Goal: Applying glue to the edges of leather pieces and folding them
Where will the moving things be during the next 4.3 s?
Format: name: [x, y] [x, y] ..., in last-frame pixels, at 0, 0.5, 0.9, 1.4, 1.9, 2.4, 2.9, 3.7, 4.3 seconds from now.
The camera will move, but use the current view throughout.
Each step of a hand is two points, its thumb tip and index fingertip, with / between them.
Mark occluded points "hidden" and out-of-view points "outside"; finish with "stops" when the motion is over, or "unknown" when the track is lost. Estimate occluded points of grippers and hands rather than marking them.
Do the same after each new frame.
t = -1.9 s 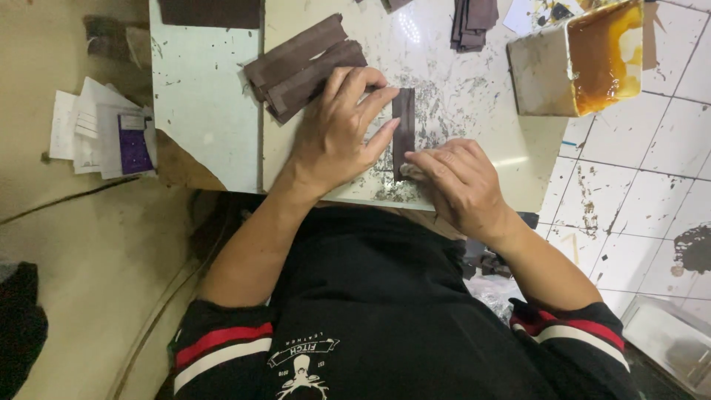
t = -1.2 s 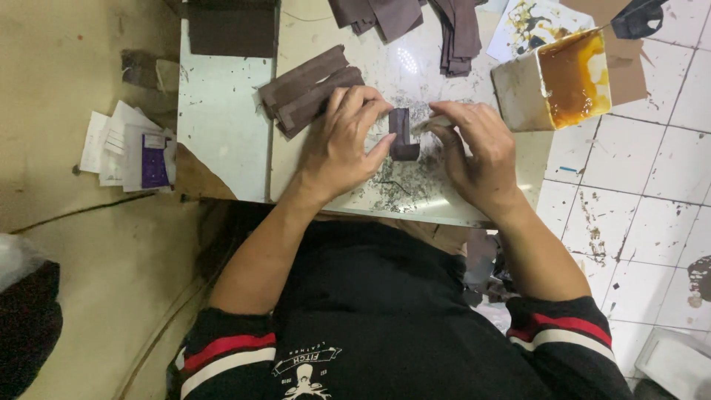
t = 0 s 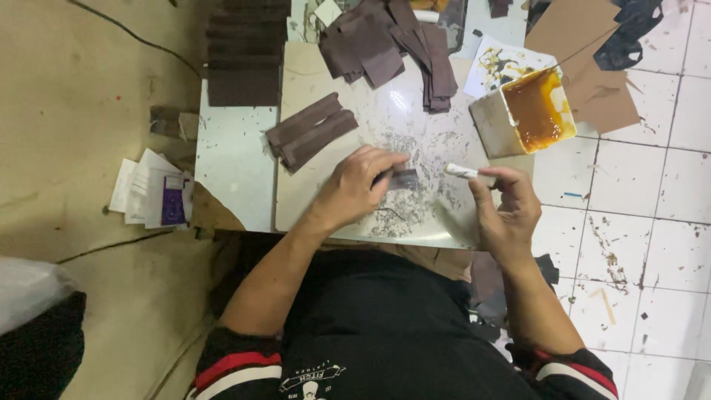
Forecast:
white glue applicator stick: [463, 171] [478, 149] [470, 146] [465, 143] stops
narrow brown leather strip: [400, 179] [387, 194] stops
wide brown rectangular panel: hidden hidden hidden [418, 223] [392, 211] [391, 206] [390, 203] stops
left hand: [388, 178]/[406, 160] [384, 88]/[383, 64] [375, 79]/[376, 67] [387, 227]/[399, 221] [368, 222]/[359, 230] [368, 217]/[358, 229] [370, 215]/[360, 229] [368, 219]/[351, 227] [372, 225]/[362, 194]
right hand: [472, 179]/[482, 169] [475, 176]/[473, 160] [460, 177]/[463, 157] [427, 229]/[453, 184] [419, 213]/[444, 176] [414, 209]/[439, 174] [415, 207]/[442, 170] [415, 190]/[454, 153] [414, 188]/[449, 151]

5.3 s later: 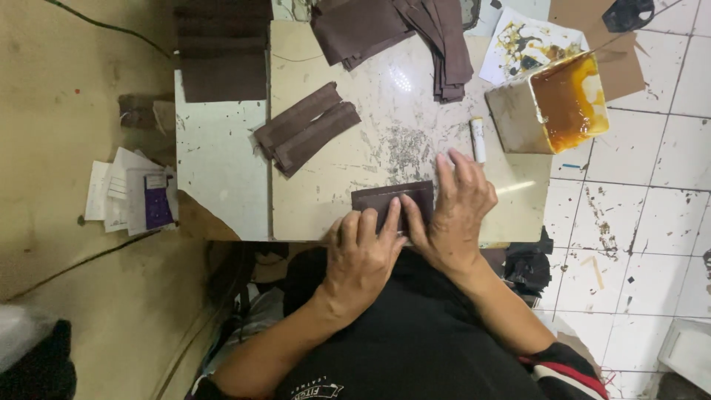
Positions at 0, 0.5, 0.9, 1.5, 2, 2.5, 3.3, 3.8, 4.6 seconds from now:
white glue applicator stick: [479, 140] [473, 141] [506, 141] outside hidden hidden [581, 98] [568, 109] [635, 160]
narrow brown leather strip: [391, 190] [391, 189] [391, 188] [405, 209] [418, 189] [414, 174] [415, 172] [414, 178] [417, 180]
wide brown rectangular panel: [396, 213] [396, 214] [399, 215] [412, 241] [402, 208] [400, 189] stops
left hand: [404, 238]/[395, 205] [375, 209]/[366, 180] [377, 215]/[371, 190] [402, 235]/[404, 211] [418, 180]/[420, 164] [409, 161]/[413, 138] [411, 155]/[417, 135] [408, 156]/[404, 135] [408, 173]/[406, 135]
right hand: [409, 193]/[446, 152] [461, 163]/[485, 138] [506, 174]/[492, 160] outside outside outside [601, 93]/[598, 85] [585, 98]/[583, 87] [680, 146]/[674, 133]

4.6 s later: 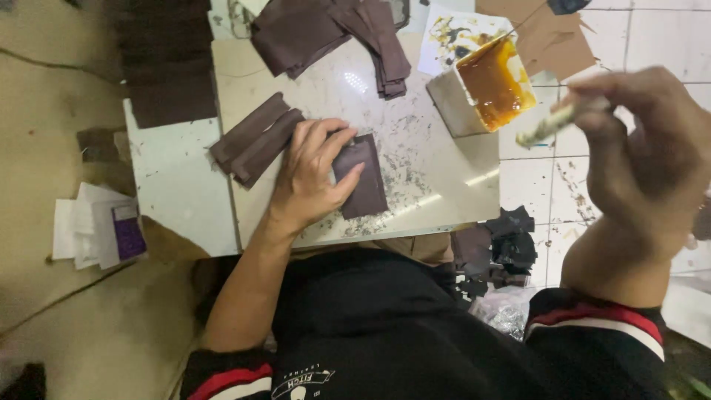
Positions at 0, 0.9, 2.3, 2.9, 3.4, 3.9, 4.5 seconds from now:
white glue applicator stick: [552, 123] [376, 128] [400, 176] [384, 158] [379, 154] [388, 206] [408, 205]
right hand: [581, 105]/[575, 94] [383, 117]/[377, 107] [402, 170]/[396, 165] [384, 148]/[381, 142] [379, 149]/[377, 143] [390, 204]/[386, 196] [413, 202]/[404, 193]

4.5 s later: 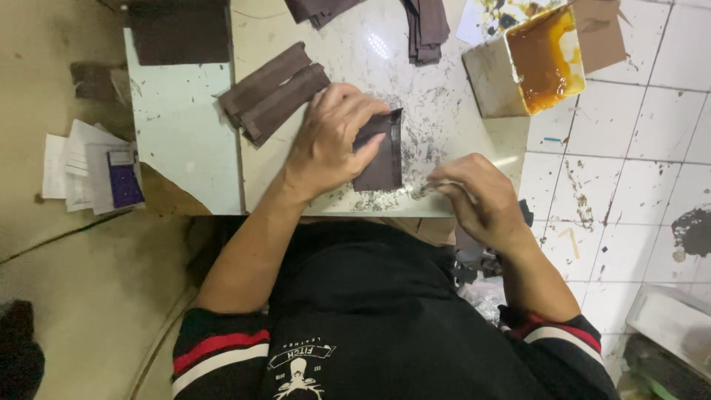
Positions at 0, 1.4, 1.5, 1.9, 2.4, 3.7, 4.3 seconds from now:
white glue applicator stick: [430, 187] [431, 138] [431, 137] [433, 136] [434, 137] [438, 155] [435, 138]
narrow brown leather strip: [397, 149] [186, 30] [186, 30] [184, 28] [188, 31] [182, 31] [182, 31]
wide brown rectangular panel: [377, 154] [209, 57] [210, 56] [208, 47] [212, 40] [185, 48] [185, 48]
left hand: [377, 138]/[387, 110] [144, 47]/[110, 32] [143, 46]/[105, 31] [145, 54]/[107, 37] [147, 55]/[109, 36] [128, 50]/[98, 40] [222, 70]/[201, 50]
right hand: [436, 184]/[427, 173] [447, 137]/[449, 127] [448, 137]/[449, 127] [451, 134]/[451, 126] [454, 134]/[452, 126] [444, 158]/[448, 148] [448, 137]/[450, 128]

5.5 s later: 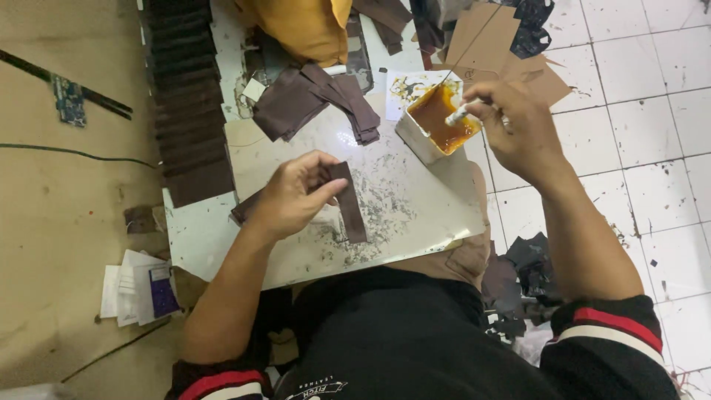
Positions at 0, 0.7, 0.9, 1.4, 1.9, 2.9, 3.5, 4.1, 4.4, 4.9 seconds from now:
white glue applicator stick: [461, 113] [462, 121] [470, 125] [378, 166] [358, 157] [374, 172] [353, 166] [363, 220] [380, 224] [372, 226]
right hand: [467, 106]/[467, 98] [465, 107]/[460, 101] [474, 111]/[465, 105] [376, 156]/[372, 148] [354, 144]/[351, 140] [372, 162]/[368, 156] [346, 159]/[345, 155] [358, 215]/[351, 206] [369, 214]/[367, 210] [364, 221]/[364, 214]

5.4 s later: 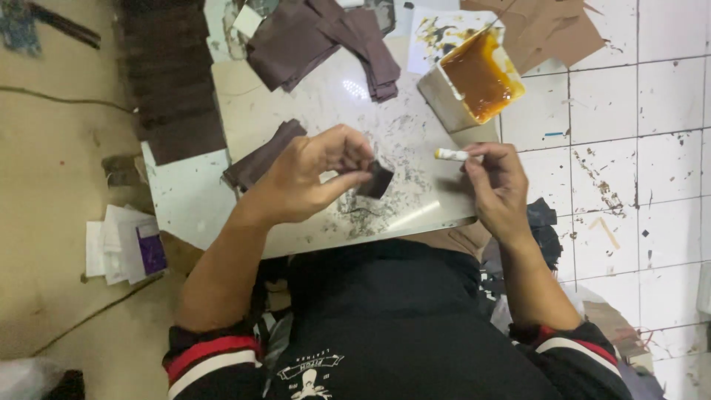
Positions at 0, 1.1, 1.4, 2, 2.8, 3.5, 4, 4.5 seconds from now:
white glue applicator stick: [453, 154] [449, 135] stops
wide brown rectangular panel: hidden hidden hidden [409, 208] [381, 209] [379, 204] stops
left hand: [367, 178]/[374, 161] [308, 41]/[305, 44] [301, 41]/[304, 51] [385, 212]/[390, 206] [360, 219]/[345, 229] [361, 215]/[346, 228] stops
right hand: [471, 161]/[471, 156] [462, 169]/[456, 152] [454, 172]/[454, 156] [420, 222]/[429, 170] [410, 205]/[423, 169] [404, 203]/[420, 168] [404, 196]/[423, 157] [402, 176]/[439, 134]

